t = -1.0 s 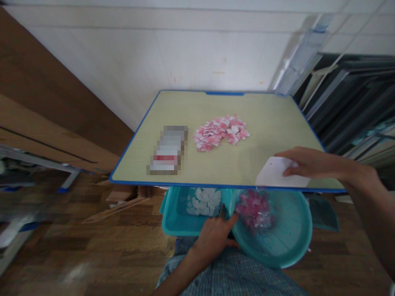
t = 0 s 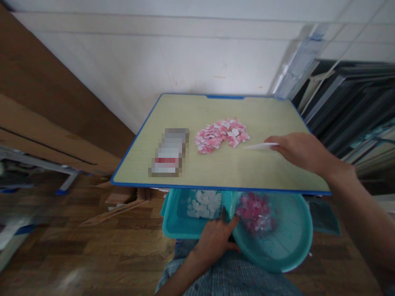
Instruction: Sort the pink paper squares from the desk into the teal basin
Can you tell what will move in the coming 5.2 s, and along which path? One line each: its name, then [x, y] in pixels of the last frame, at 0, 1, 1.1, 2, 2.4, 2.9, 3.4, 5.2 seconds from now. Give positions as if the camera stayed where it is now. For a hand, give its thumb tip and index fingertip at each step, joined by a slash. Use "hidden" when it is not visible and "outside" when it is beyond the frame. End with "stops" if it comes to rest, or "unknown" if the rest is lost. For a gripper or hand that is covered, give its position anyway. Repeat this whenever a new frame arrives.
white plastic scraper card: [271, 169] [254, 149] [256, 154] [252, 157] [256, 156] [256, 155] [249, 153] hidden
pink paper square: hidden [235, 157] [235, 157] [238, 166] [242, 172] stops
small white paper square: hidden hidden hidden [235, 157] [240, 161] [240, 164] [229, 169] [229, 169]

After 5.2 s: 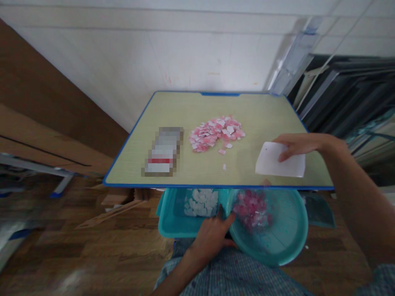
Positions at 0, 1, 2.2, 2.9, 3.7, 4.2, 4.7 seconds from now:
white plastic scraper card: hidden [280, 176] [238, 148] [243, 149] [254, 156] [237, 161] [230, 164]
small white paper square: [224, 167] [224, 167] [224, 167] [224, 167] [224, 167] [224, 167] [210, 178]
white paper square: hidden hidden [223, 152] [226, 154] [234, 161] [213, 177] [212, 179]

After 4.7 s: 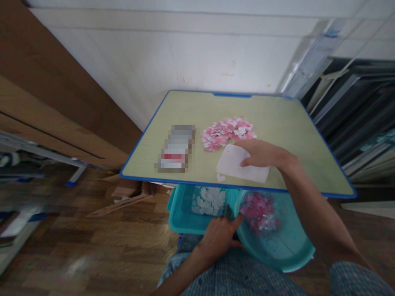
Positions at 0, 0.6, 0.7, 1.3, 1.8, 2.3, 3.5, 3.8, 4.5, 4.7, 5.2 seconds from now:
white plastic scraper card: [241, 164] [232, 171] [231, 172] [259, 149] [249, 143] [248, 144] [253, 158] [275, 171] [287, 169] [290, 169] [291, 177]
small white paper square: [219, 177] [214, 185] hidden hidden hidden hidden hidden hidden hidden hidden hidden
white paper square: [222, 178] [216, 185] hidden hidden hidden hidden hidden hidden hidden hidden hidden
pink paper square: hidden hidden hidden [239, 156] [239, 156] [239, 156] [242, 165] [261, 181] [274, 185] [274, 185] hidden
right hand: [244, 163]/[232, 155] [236, 171]/[226, 162] [236, 173]/[226, 164] [270, 146]/[264, 146] [266, 139]/[259, 142] [262, 142]/[254, 145] [265, 151]/[256, 155] [288, 162]/[276, 169] unknown

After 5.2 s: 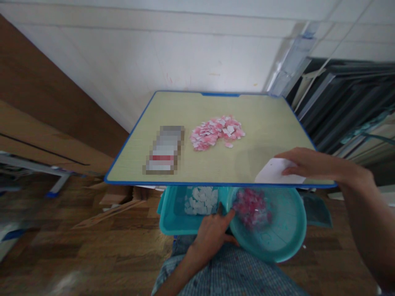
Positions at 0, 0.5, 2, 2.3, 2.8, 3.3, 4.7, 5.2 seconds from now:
white plastic scraper card: [278, 172] [257, 150] [255, 153] [241, 161] [237, 164] [222, 167] [216, 173] [225, 167]
white paper square: [230, 146] [230, 146] [239, 160] [223, 166] [219, 172] [203, 178] [202, 183] hidden
left hand: [238, 244]/[234, 213] [237, 252]/[235, 215] stops
right hand: [282, 170]/[271, 166] [270, 152]/[264, 155] [265, 152]/[259, 156] [256, 157]/[248, 162] [249, 157]/[241, 163] [234, 163]/[226, 163] [230, 170]/[218, 169] [239, 165]/[225, 163]

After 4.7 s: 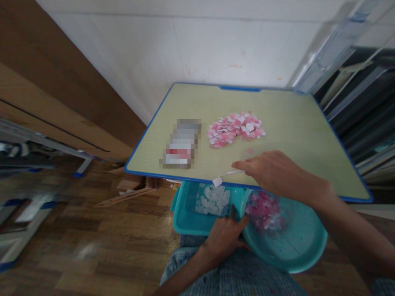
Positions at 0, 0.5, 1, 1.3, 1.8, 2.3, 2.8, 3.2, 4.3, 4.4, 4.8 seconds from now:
white plastic scraper card: [233, 173] [244, 167] [268, 149] [271, 146] [259, 135] [259, 140] [268, 148] [257, 141] [298, 179] [300, 179] [304, 184]
pink paper square: hidden hidden hidden hidden [245, 138] [245, 144] [252, 155] [252, 155] hidden hidden hidden
right hand: [249, 171]/[235, 168] [261, 166]/[244, 163] [284, 148]/[268, 148] [282, 145]/[268, 146] [274, 138]/[265, 138] [276, 140]/[268, 140] [281, 145]/[270, 147] [271, 142]/[259, 142] [317, 175]/[300, 181] [313, 181]/[303, 189] [318, 184]/[306, 191]

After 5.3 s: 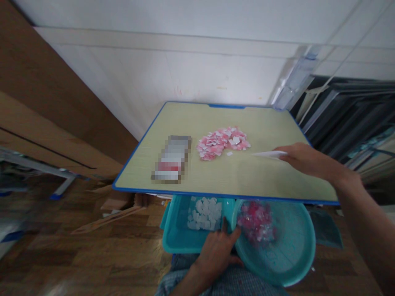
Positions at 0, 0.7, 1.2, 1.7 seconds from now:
white plastic scraper card: [270, 154] [257, 150] stops
right hand: [280, 156]/[271, 160] [270, 150]/[255, 149] [272, 153]/[259, 154] [273, 153]/[264, 154]

